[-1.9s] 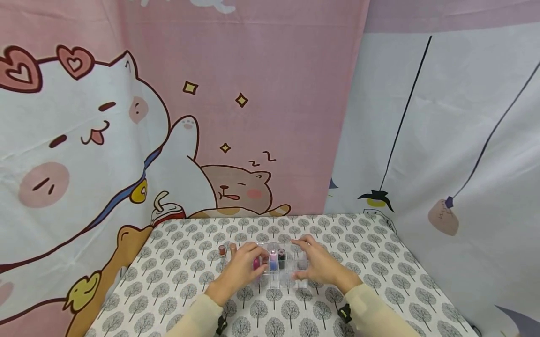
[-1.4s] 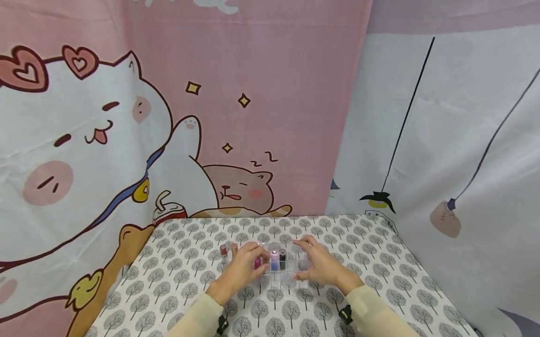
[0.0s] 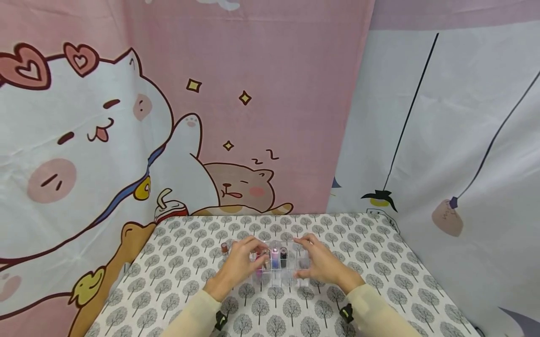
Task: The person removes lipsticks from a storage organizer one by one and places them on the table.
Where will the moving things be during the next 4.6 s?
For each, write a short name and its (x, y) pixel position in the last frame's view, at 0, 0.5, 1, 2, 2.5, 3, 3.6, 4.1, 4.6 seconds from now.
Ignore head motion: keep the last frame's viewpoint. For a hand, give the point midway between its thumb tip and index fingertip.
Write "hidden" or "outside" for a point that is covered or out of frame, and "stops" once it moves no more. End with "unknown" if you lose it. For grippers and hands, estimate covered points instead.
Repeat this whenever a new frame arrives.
pale rose-gold lipstick: (266, 261) (264, 256) (258, 250) (242, 252) (236, 254) (225, 257) (219, 257) (216, 255) (215, 253)
left hand: (273, 254) (272, 249) (265, 245) (249, 245) (240, 249) (231, 252) (225, 251) stops

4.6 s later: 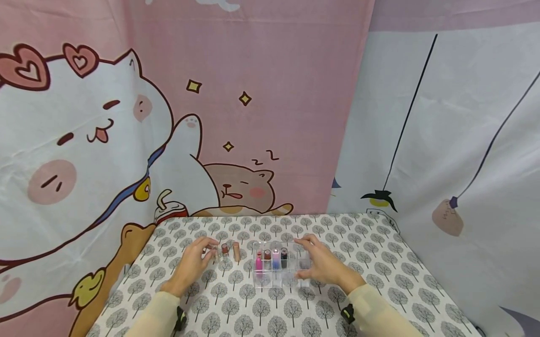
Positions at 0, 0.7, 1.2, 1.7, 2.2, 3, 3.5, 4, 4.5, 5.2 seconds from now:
left hand: (222, 249) (221, 247) (223, 245) (231, 245) (242, 249) (262, 255) (266, 260) stops

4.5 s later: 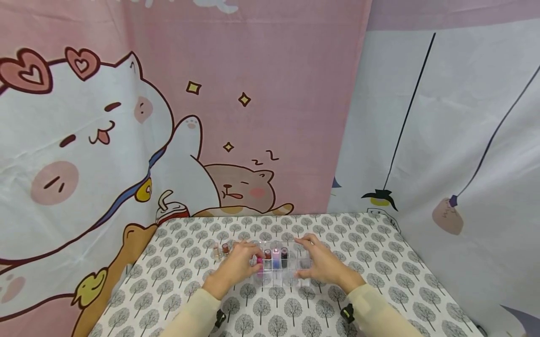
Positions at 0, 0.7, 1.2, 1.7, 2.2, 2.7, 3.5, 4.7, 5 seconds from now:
bright pink lipstick: (260, 265) (260, 264) (259, 263) (259, 260) (259, 257) (255, 252) (241, 249) (220, 255) (215, 256)
left hand: (269, 263) (269, 262) (268, 260) (267, 256) (265, 252) (260, 249) (246, 245) (226, 251) (222, 252)

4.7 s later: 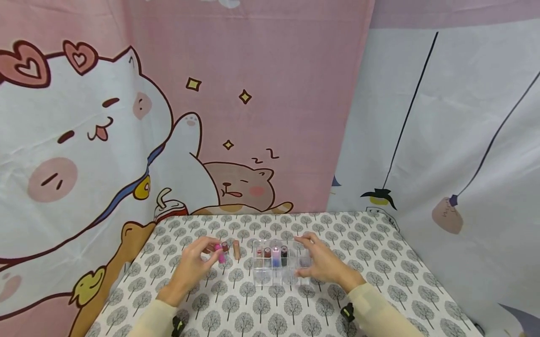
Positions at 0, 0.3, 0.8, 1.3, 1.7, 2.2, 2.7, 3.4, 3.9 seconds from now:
bright pink lipstick: (220, 254) (215, 254) (207, 255) stops
left hand: (226, 249) (222, 250) (214, 250) (211, 249) (212, 248) (212, 246) (214, 244) (226, 237) (247, 240)

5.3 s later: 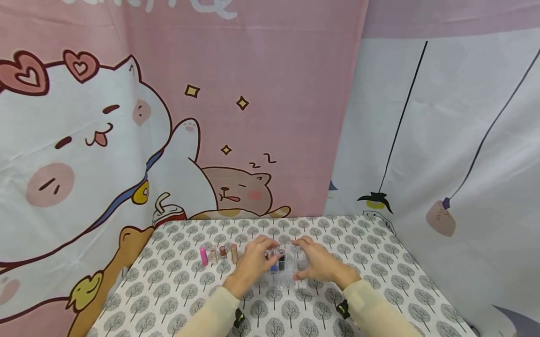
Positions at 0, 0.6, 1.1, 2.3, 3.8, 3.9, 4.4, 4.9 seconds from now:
black lipstick: (282, 260) (282, 260) (282, 262) (282, 259) (279, 248) (278, 248) (271, 248) (263, 248)
left hand: (285, 251) (289, 252) (290, 254) (289, 253) (286, 242) (285, 242) (277, 241) (269, 242)

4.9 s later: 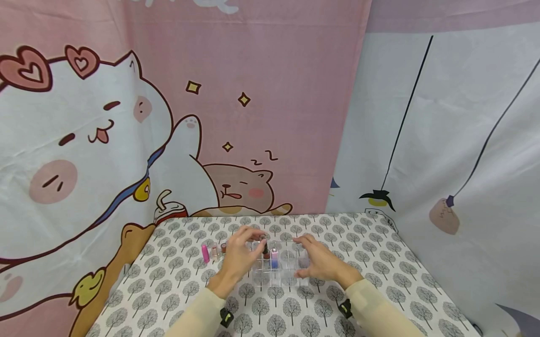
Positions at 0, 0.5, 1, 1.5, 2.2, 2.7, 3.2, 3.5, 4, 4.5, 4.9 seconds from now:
black lipstick: (265, 245) (254, 245) (246, 248) (239, 253) (234, 261) (234, 261) (234, 263) (234, 263) (234, 262) (234, 262) hidden
left hand: (271, 239) (260, 239) (252, 241) (246, 246) (241, 252) (240, 255) (239, 256) (239, 255) (242, 252) (251, 251) (263, 251)

